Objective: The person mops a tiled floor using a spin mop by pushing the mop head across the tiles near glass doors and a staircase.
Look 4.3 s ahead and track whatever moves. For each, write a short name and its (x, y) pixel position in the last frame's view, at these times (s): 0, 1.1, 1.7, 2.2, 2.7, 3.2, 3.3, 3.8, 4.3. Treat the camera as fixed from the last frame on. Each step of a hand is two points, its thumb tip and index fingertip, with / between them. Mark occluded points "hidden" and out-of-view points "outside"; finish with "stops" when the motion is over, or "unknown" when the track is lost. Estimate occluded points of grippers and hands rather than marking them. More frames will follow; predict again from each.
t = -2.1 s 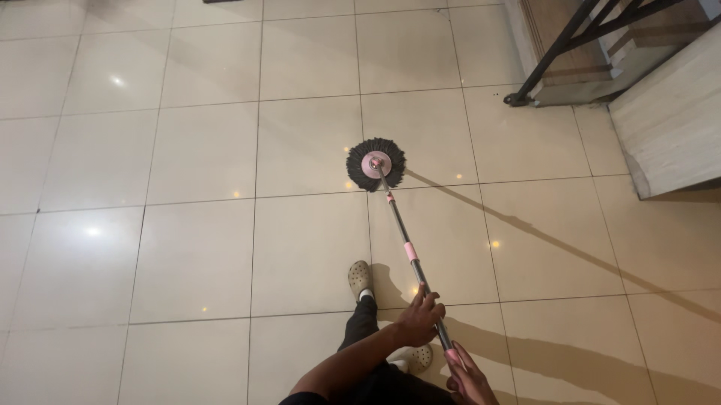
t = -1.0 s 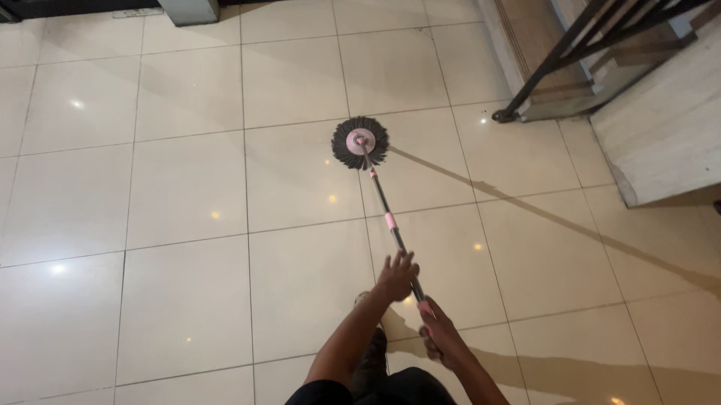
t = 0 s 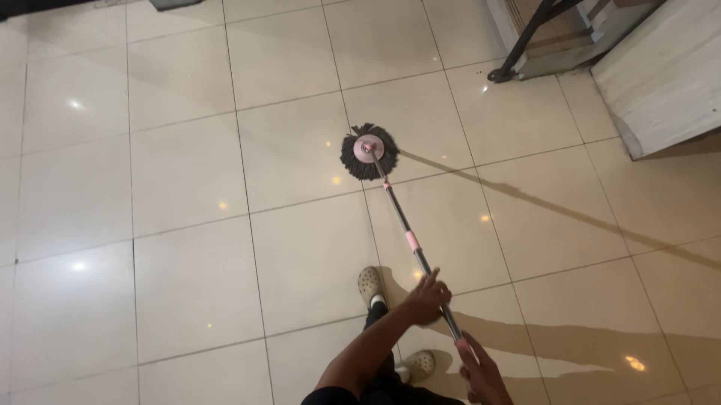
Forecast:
spin mop with pink and steel handle: (412, 241) (462, 264) (465, 254) (425, 160) (443, 200) (497, 292) (493, 289) (451, 202) (452, 188)
left hand: (443, 309)/(449, 294) (505, 335)/(498, 311) (497, 317)/(501, 302) (441, 212)/(448, 192) (471, 260)/(473, 244) (542, 371)/(542, 353) (537, 363)/(540, 350) (464, 250)/(470, 234) (471, 252)/(475, 231)
right hand: (460, 341)/(461, 335) (534, 376)/(529, 360) (531, 359)/(527, 346) (459, 226)/(458, 219) (495, 284)/(495, 274) outside/(573, 392) outside/(565, 390) (493, 283)/(489, 275) (490, 265)/(485, 254)

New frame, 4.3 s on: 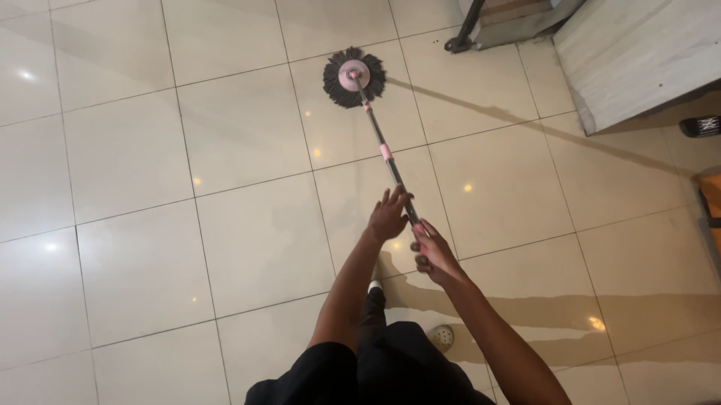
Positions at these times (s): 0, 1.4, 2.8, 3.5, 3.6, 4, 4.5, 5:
spin mop with pink and steel handle: (385, 152) (410, 131) (480, 312) (447, 215) (452, 230) (489, 338) (509, 395) (473, 303)
left hand: (407, 218)/(411, 196) (426, 185)/(428, 168) (494, 400)/(516, 377) (461, 286)/(469, 255) (470, 301)/(474, 272) outside/(522, 395) outside (489, 366)/(493, 336)
right hand: (417, 231)/(417, 220) (441, 201)/(441, 197) outside (478, 296)/(474, 286) (485, 317)/(481, 300) outside outside outside/(511, 383)

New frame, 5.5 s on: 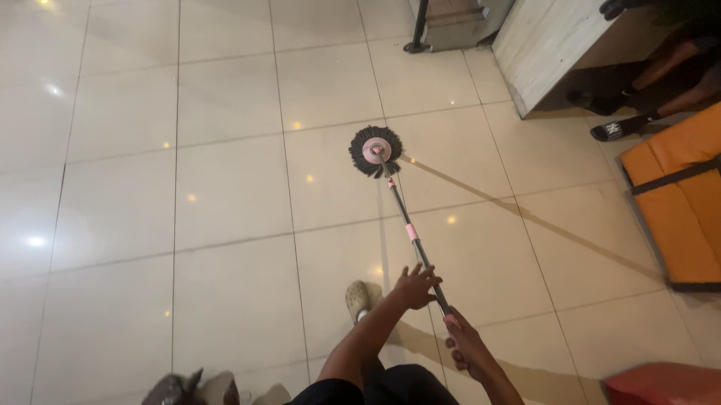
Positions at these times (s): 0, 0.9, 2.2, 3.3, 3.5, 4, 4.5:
spin mop with pink and steel handle: (411, 232) (404, 243) (435, 317) (386, 237) (397, 289) (399, 316) (353, 208)
left hand: (436, 300)/(440, 279) (426, 306)/(429, 295) (473, 397)/(471, 382) (406, 298)/(417, 282) (428, 348)/(435, 336) (434, 389)/(436, 375) (376, 263)/(382, 247)
right hand: (448, 320)/(449, 309) (440, 336)/(443, 327) outside (422, 317)/(424, 303) (448, 387)/(445, 367) outside/(450, 399) (378, 278)/(381, 268)

